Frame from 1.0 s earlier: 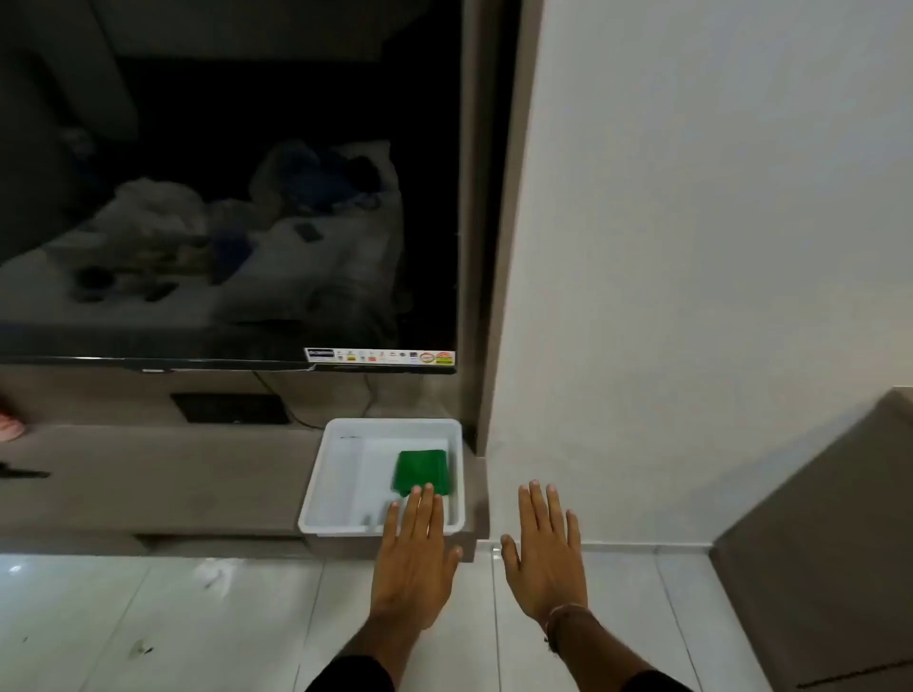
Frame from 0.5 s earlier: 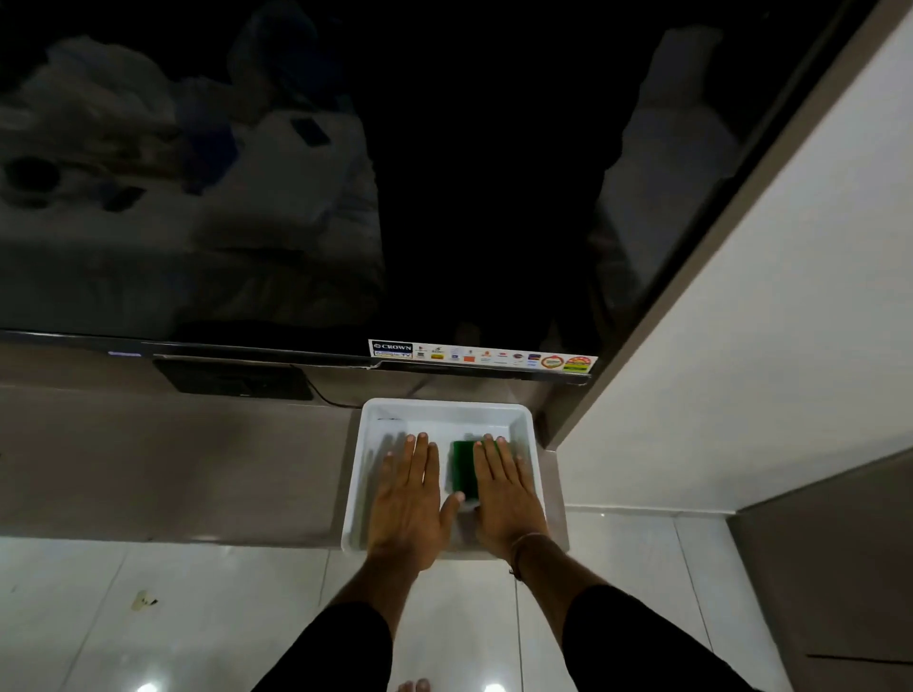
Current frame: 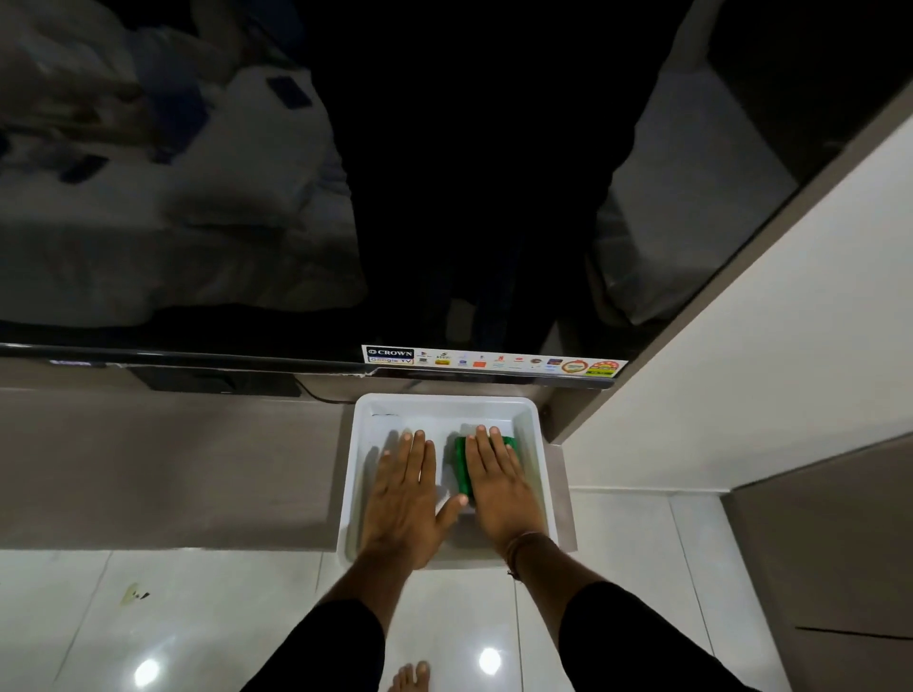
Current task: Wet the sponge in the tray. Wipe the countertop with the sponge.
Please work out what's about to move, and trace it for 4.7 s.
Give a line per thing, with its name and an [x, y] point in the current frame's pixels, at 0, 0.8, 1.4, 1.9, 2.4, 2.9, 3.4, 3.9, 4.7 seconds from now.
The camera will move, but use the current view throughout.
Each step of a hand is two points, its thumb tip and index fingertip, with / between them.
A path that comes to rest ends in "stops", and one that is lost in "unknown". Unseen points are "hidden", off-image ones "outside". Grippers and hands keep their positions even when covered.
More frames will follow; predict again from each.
green sponge: [485, 467] outside outside outside outside outside outside outside outside
left hand: [461, 493]/[425, 438] outside outside outside outside outside outside stops
right hand: [467, 484]/[473, 431] outside outside outside outside outside outside outside outside

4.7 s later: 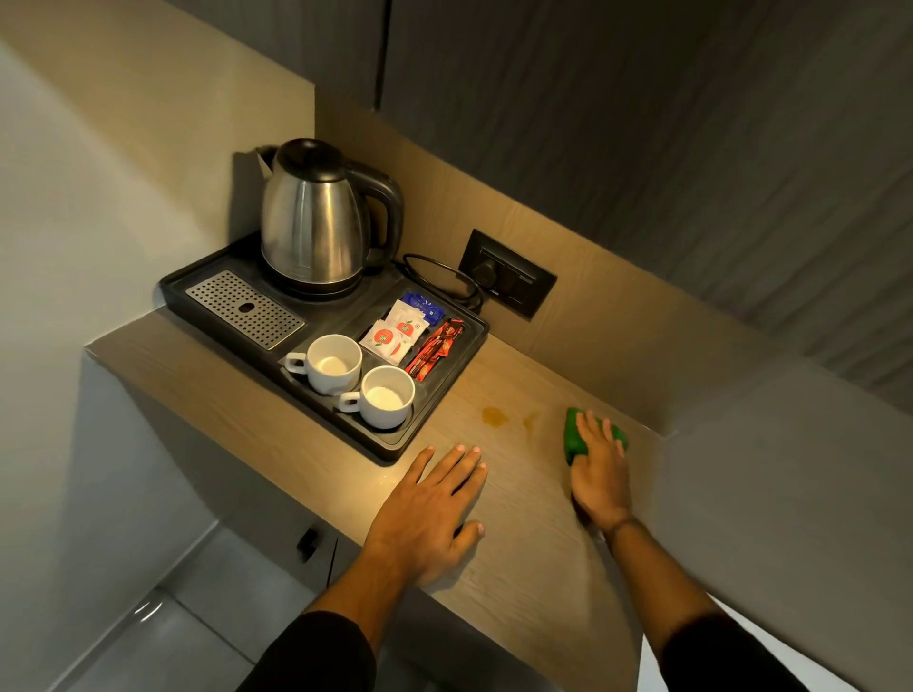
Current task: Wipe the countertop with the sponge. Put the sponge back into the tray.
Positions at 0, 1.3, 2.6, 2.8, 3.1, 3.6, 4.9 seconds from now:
green sponge: [593, 435] [528, 472] [575, 566] [532, 622] [586, 583] outside hidden
left hand: [482, 517]/[483, 461] [482, 517]/[484, 461] [478, 524]/[480, 465] [479, 522]/[479, 461] [455, 573]/[450, 495] outside unknown
right hand: [579, 460]/[573, 412] [539, 505]/[516, 453] [547, 604]/[561, 533] [532, 668]/[533, 586] [566, 613]/[577, 547] outside unknown

